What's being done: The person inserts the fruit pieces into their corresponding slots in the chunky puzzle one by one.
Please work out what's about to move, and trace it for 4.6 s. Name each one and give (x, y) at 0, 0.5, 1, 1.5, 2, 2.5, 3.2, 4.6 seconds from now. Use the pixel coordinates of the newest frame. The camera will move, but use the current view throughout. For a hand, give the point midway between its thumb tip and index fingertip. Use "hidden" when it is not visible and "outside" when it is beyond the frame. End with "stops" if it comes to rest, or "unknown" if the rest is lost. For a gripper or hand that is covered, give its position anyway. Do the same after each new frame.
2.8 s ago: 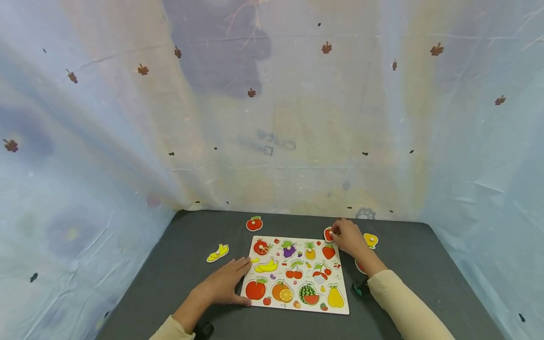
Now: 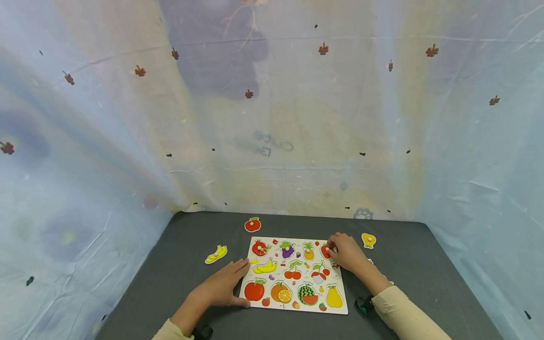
right hand: (325, 252) (324, 253) (324, 253) (324, 254) (327, 259) (327, 271) (328, 286) (329, 291)

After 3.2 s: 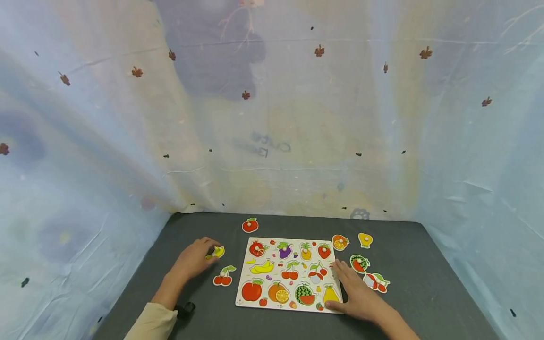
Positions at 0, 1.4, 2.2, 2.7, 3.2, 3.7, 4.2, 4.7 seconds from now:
yellow banana puzzle piece: (218, 252) (217, 253) (224, 249) (233, 249) (242, 251) (252, 256) (260, 261) (265, 265)
left hand: (215, 255) (211, 257) (217, 252) (226, 253) (236, 255) (245, 260) (253, 263) (258, 268)

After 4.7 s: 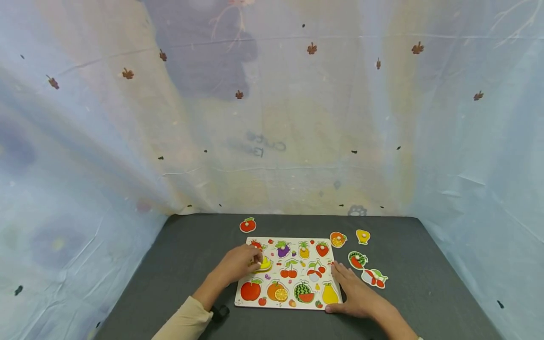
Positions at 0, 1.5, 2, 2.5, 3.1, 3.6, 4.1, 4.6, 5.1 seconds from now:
red cherries puzzle piece: (223, 279) (223, 279) (223, 279) (223, 279) (223, 279) (224, 278) (224, 278) (223, 277) (232, 269)
left hand: (257, 268) (256, 268) (244, 263) (232, 266) (223, 276) (221, 280) (220, 280) (218, 278) (226, 271)

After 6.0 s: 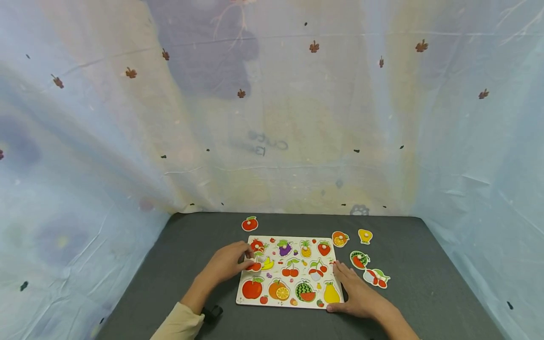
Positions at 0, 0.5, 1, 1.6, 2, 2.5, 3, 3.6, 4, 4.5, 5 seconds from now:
red cherries puzzle piece: (255, 263) (267, 262) (277, 264) (288, 267) stops
left hand: (249, 264) (262, 263) (273, 264) (283, 267) (285, 268) (287, 268) (287, 269) (287, 269) (287, 269) (282, 267) (270, 266)

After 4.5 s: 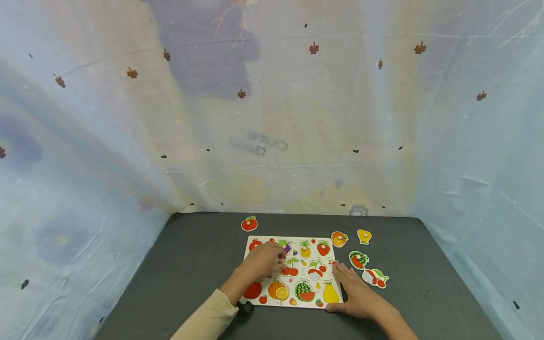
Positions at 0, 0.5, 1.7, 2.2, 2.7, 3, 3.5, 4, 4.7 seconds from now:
red and white lychee puzzle piece: (375, 278) (375, 278) (373, 276) (372, 276) (372, 276) (372, 276) (371, 275) (367, 269) (356, 267)
left hand: (282, 267) (269, 266) (247, 280) unknown
right hand: (326, 289) (332, 285) (365, 276) (370, 279) (371, 280) (374, 281) (375, 280) (370, 274) (358, 273)

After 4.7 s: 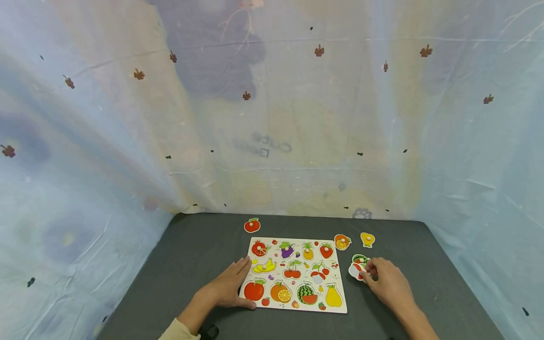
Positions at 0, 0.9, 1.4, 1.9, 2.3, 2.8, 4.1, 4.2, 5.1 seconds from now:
red and white lychee puzzle piece: (359, 270) (340, 271) (332, 275) (324, 274) (320, 273) stops
right hand: (361, 276) (343, 275) (332, 275) (323, 274) (318, 273) (317, 273) (317, 275) (319, 276) (329, 283)

